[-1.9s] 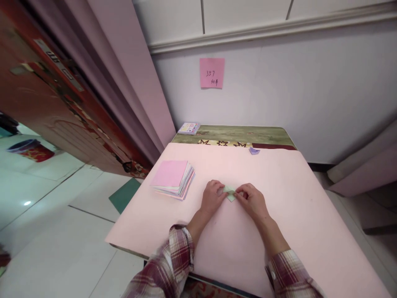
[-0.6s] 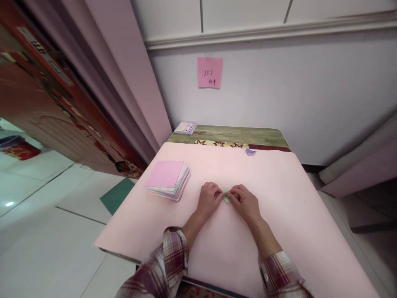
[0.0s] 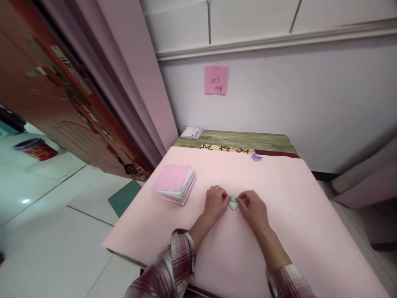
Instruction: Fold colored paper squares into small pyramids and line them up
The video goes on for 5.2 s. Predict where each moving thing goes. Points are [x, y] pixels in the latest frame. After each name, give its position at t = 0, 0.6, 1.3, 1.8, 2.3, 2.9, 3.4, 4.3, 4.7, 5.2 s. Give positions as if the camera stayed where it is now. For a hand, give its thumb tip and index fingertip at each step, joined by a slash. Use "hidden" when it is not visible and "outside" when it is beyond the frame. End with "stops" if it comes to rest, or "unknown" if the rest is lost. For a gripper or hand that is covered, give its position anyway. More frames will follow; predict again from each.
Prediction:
green folded paper pyramid: [233, 203] [231, 202] [231, 204] [237, 194] [231, 201] [232, 202] [235, 196] [232, 193] stops
left hand: [228, 197]/[227, 199] [228, 198]/[231, 199] [229, 199]/[232, 199] [236, 197]/[238, 199] [231, 195]/[225, 194] [229, 196]/[228, 192] [232, 194]/[233, 192] [227, 192]/[228, 191] [232, 195]/[231, 193] [230, 191]/[227, 184]
right hand: [238, 198]/[240, 199] [239, 198]/[241, 201] [237, 199]/[240, 204] [243, 194]/[242, 189] [240, 199]/[235, 191] [237, 198]/[238, 197] [241, 195]/[241, 194] [236, 197]/[236, 194] [236, 197]/[236, 193] [237, 193]/[240, 192]

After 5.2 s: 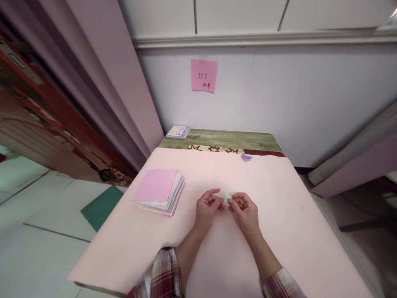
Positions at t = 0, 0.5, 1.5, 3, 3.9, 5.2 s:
green folded paper pyramid: [225, 198] [227, 202] [229, 203] [230, 207] [229, 206] [232, 209]
left hand: [224, 199]/[219, 190] [225, 201]/[223, 194] [230, 205]/[228, 207] [232, 206]/[230, 209] [231, 203]/[225, 204] [231, 211]/[232, 205]
right hand: [230, 200]/[233, 198] [229, 200]/[228, 203] [232, 197]/[231, 198] [232, 206]/[229, 202] [237, 206]/[231, 201] [240, 204]/[235, 203]

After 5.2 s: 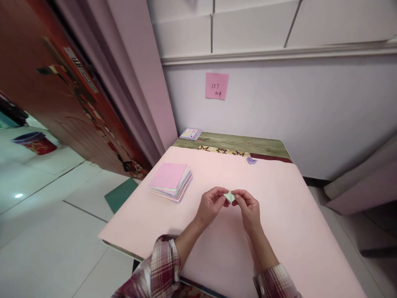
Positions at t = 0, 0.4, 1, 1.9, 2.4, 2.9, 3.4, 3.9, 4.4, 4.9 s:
left hand: [227, 197]/[229, 193] [228, 200]/[227, 197] [228, 203]/[227, 198] [227, 197]/[222, 189] [227, 199]/[223, 191] [222, 195]/[218, 195] [223, 197]/[221, 197] [225, 198]/[221, 200] [227, 201]/[222, 197] [228, 202]/[224, 206]
right hand: [237, 195]/[233, 194] [231, 203]/[232, 196] [231, 202]/[231, 198] [231, 196]/[234, 194] [229, 198]/[233, 192] [230, 197]/[227, 196] [231, 196]/[228, 201] [227, 198]/[225, 205] [228, 198]/[227, 201] [228, 198]/[227, 200]

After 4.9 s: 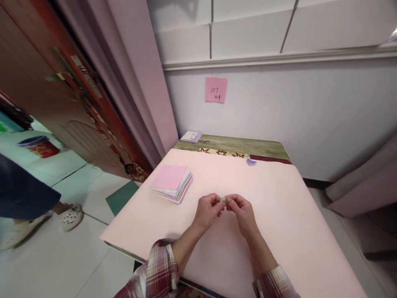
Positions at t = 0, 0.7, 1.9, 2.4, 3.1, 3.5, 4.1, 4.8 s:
left hand: [227, 202]/[224, 207] [225, 198]/[223, 197] [218, 202]/[220, 204] [216, 203]/[218, 204] [212, 207]/[220, 207] [213, 208]/[220, 209] [213, 210]/[217, 211] [215, 210]/[217, 211]
right hand: [228, 199]/[227, 201] [230, 197]/[228, 195] [224, 203]/[223, 203] [227, 204]/[227, 206] [232, 208]/[224, 207] [231, 210]/[224, 208] [230, 208]/[222, 205] [228, 211]/[225, 212]

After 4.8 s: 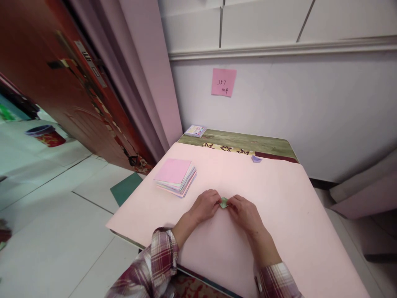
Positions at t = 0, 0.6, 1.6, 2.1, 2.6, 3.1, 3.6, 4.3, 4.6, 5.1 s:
green folded paper pyramid: [224, 203] [223, 200] [227, 196] [225, 197] [225, 197] [227, 201] [258, 164] [267, 159] stops
left hand: [219, 205]/[221, 206] [220, 205]/[220, 204] [223, 196]/[225, 197] [222, 195]/[223, 198] [220, 187]/[220, 193] [206, 192]/[209, 195] stops
right hand: [231, 206]/[228, 207] [226, 205]/[228, 205] [234, 198]/[232, 202] [234, 199]/[230, 203] [242, 192]/[237, 197] [237, 198]/[232, 196] [262, 164]/[260, 164] [272, 158]/[271, 157] [269, 158]/[268, 155] [263, 157]/[261, 158]

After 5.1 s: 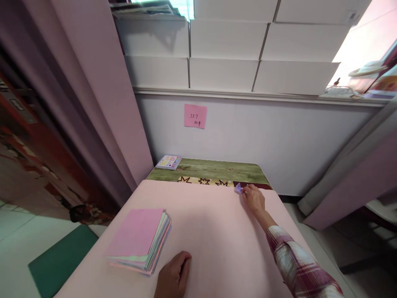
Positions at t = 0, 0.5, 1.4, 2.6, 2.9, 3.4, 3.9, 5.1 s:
pink paper square: [135, 233] [135, 233] [135, 233] [143, 231] [143, 231] [138, 229] [215, 246] [229, 250]
left hand: [190, 261]/[192, 263] [190, 261]/[192, 265] [182, 275]/[184, 272] [145, 262]/[145, 249] [149, 260]/[146, 248] [133, 247]/[133, 249] [215, 277]/[218, 279] [219, 278]/[213, 253]
right hand: [244, 192]/[243, 192] [243, 190]/[242, 191] [242, 253]/[242, 249] [244, 255]/[243, 250] [244, 255]/[243, 250] [245, 254]/[243, 250] [238, 259]/[240, 244] [247, 264]/[241, 258]

